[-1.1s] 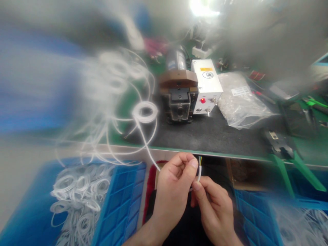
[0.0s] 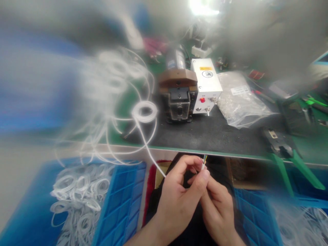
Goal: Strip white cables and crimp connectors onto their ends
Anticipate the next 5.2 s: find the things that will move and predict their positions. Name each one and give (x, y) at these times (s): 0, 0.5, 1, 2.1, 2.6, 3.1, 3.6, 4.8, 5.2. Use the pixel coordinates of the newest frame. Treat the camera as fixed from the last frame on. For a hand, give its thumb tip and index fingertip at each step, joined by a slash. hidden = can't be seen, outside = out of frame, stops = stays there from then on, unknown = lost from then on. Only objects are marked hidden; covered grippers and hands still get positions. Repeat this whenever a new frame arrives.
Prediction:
white cable: (203, 167) (201, 169) (202, 173) (203, 178) (204, 180) (204, 182) (204, 180) (198, 175) (196, 175)
left hand: (203, 169)/(202, 165) (201, 171)/(203, 171) (204, 174)/(206, 179) (203, 176)/(206, 186) (204, 178)/(207, 188) (204, 180)/(209, 190) (203, 180)/(207, 187) (198, 175)/(201, 174) (195, 173)/(198, 174)
right hand: (196, 182)/(196, 202) (218, 169)/(216, 168) (207, 171)/(205, 172) (207, 176)/(208, 180) (208, 177)/(211, 185) (209, 179)/(214, 186) (211, 170)/(214, 181) (205, 175)/(207, 183) (199, 180)/(200, 188)

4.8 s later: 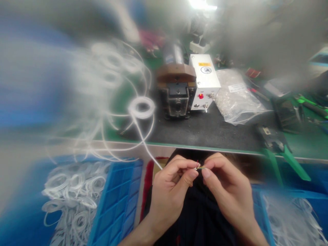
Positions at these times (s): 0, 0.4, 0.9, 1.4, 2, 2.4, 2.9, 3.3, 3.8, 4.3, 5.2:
white cable: (196, 169) (194, 170) (196, 172) (183, 176) (182, 178) (182, 178) (198, 169) (197, 169) stops
left hand: (196, 169)/(199, 169) (193, 168)/(196, 169) (197, 173)/(199, 171) (196, 173)/(199, 172) (195, 170)/(198, 169) (195, 171)/(198, 170) (197, 171)/(198, 173) (195, 169)/(196, 173) (192, 167)/(193, 169) (190, 169)/(193, 172) (194, 169)/(195, 171)
right hand: (203, 169)/(205, 176) (197, 174)/(198, 181) (205, 171)/(206, 178) (204, 169)/(205, 176) (207, 173)/(204, 174) (204, 170)/(206, 174) (204, 167)/(204, 174) (201, 166)/(203, 175) (201, 175)/(198, 174) (197, 175)/(198, 181) (199, 173)/(198, 179)

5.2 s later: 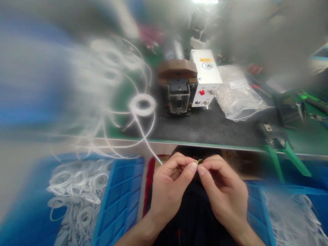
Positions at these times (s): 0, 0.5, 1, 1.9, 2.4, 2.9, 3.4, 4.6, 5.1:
white cable: (196, 163) (198, 165) (183, 174) (184, 174) (183, 173) (180, 173) (182, 171) (204, 163) (225, 153)
left hand: (195, 165)/(197, 167) (198, 167)/(198, 171) (196, 168)/(199, 174) (198, 169)/(199, 175) (195, 166)/(197, 171) (196, 165)/(200, 168) (195, 164)/(197, 170) (218, 159)/(218, 167) (240, 153)/(241, 160)
right hand: (200, 168)/(200, 174) (202, 167)/(203, 173) (200, 166)/(201, 171) (203, 163)/(204, 172) (202, 161)/(203, 171) (202, 160)/(203, 171) (201, 161)/(202, 171) (225, 156)/(225, 167) (247, 152)/(245, 160)

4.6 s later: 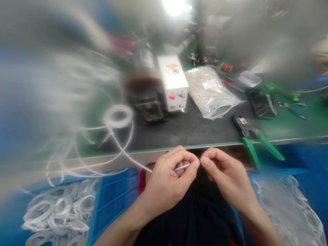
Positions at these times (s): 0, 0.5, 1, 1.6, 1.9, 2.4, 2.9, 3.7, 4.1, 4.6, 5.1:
white cable: (182, 167) (202, 153) (207, 148) (210, 137) (213, 137) (215, 142) stops
green-handled crimping tool: (251, 135) (251, 135) (251, 135) (254, 137) (263, 136) (244, 137) (238, 138) stops
left hand: (195, 161)/(196, 169) (216, 151)/(218, 157) (221, 146)/(221, 152) (227, 136)/(226, 139) (230, 136)/(228, 140) (231, 142)/(231, 145) (229, 142)/(231, 146) stops
right hand: (201, 157)/(203, 167) (222, 149)/(222, 157) (243, 148)/(243, 143) (248, 149)/(264, 137) (259, 162)/(242, 144) (227, 162)/(226, 148) (224, 160)/(226, 155) (223, 159)/(226, 157) (222, 160)/(225, 156) stops

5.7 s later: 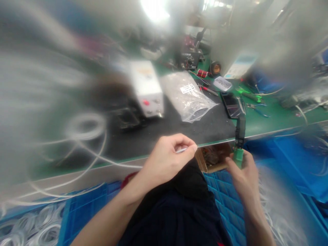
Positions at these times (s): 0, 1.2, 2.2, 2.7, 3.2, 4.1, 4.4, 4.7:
white cable: (181, 150) (151, 156) (155, 157) (156, 157) (146, 177) (147, 180) stops
green-handled crimping tool: (239, 143) (225, 140) stops
clear plastic connector: hidden hidden hidden (203, 112) (176, 156) (168, 163) stops
left hand: (197, 147)/(197, 151) (154, 155)/(156, 162) (155, 157)/(157, 164) (154, 157)/(157, 164) (161, 162)/(164, 168) (161, 166)/(165, 174) stops
right hand: (227, 155)/(233, 150) (209, 106)/(210, 111) (200, 110)/(203, 110) (204, 114)/(204, 111) (177, 156)/(172, 154) (168, 168)/(168, 160) (170, 167)/(170, 161) (169, 169)/(169, 160)

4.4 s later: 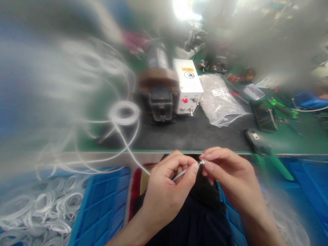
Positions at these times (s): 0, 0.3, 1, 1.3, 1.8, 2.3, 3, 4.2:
white cable: (180, 174) (181, 175) (179, 178) (178, 180) (177, 180) (178, 182) (179, 180) (180, 175)
clear plastic connector: (202, 162) (202, 163) (199, 164) (199, 165) (198, 165) (198, 165) (199, 167) (196, 167)
left hand: (194, 164)/(197, 172) (194, 165)/(197, 174) (194, 166)/(198, 171) (194, 167)/(197, 172) (192, 166)/(196, 171) (193, 168)/(197, 172) (193, 172)/(199, 169) (195, 170)/(191, 171)
right hand: (204, 166)/(207, 161) (202, 168)/(204, 159) (201, 168)/(200, 163) (201, 170)/(199, 165) (200, 167)/(200, 167) (202, 171)/(203, 170) (201, 171)/(203, 171) (197, 170)/(200, 169)

